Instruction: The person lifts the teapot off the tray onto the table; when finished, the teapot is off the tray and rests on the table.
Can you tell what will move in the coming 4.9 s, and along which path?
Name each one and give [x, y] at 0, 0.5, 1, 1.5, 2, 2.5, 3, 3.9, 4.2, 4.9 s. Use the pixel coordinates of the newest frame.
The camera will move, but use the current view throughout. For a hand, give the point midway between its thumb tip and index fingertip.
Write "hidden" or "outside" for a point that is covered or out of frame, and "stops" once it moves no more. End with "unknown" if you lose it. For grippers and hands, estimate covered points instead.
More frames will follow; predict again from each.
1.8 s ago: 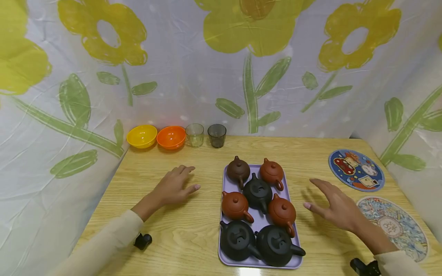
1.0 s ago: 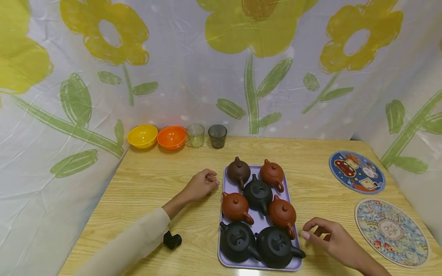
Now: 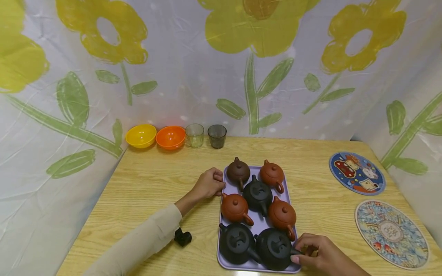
black clay teapot: [275, 249] [274, 248] [271, 246] [271, 245] [273, 249] [283, 250] [298, 222] [303, 181] [302, 173] [295, 163]
right hand: [286, 252] [285, 252] [282, 247] [281, 246] [284, 247] [297, 245] [313, 218] [314, 179] [310, 171] [301, 161]

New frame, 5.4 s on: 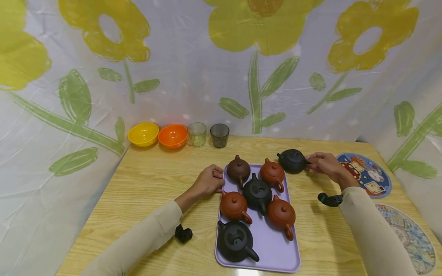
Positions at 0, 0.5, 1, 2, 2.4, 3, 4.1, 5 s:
right hand: [298, 159] [296, 155] [305, 154] [302, 185] [298, 203] [289, 224] [279, 230] [282, 229]

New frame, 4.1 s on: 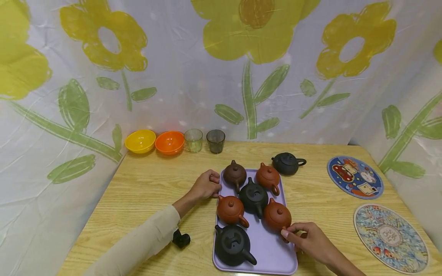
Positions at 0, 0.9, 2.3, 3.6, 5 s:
red clay teapot: [278, 216] [278, 217] [292, 203] [299, 189] [295, 183]
right hand: [275, 232] [278, 231] [300, 212] [309, 190] [303, 183]

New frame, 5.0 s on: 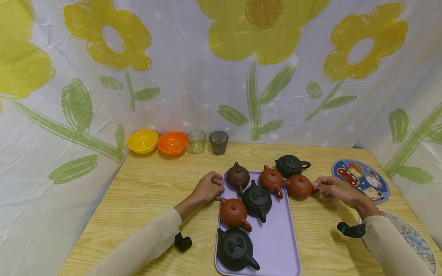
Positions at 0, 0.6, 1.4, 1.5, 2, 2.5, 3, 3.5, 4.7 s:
right hand: [307, 187] [305, 186] [317, 179] [316, 181] [297, 196] [273, 219] [256, 242] [246, 258] [244, 258]

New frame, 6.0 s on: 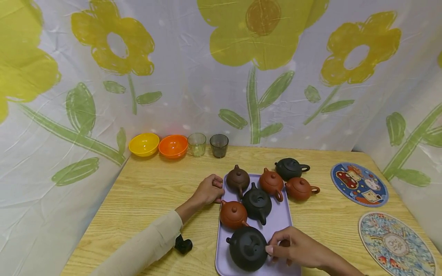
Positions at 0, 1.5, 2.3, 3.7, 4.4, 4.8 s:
black clay teapot: [248, 248] [284, 230] [304, 218] stops
right hand: [264, 248] [298, 228] [318, 219] [319, 214] [322, 199] [301, 207]

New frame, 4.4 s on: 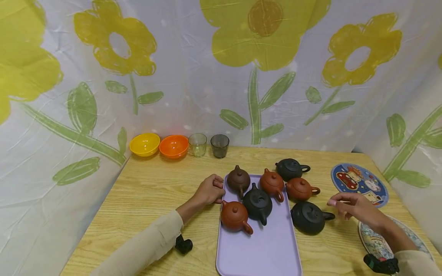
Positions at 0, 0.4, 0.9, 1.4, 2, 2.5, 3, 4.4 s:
red clay teapot: [234, 215] [234, 215] [234, 215] [234, 215] [234, 215] [234, 216] [235, 217] [236, 227]
right hand: [322, 200] [301, 208] [268, 225] [251, 231] [244, 235] [238, 235] [236, 234] [243, 235]

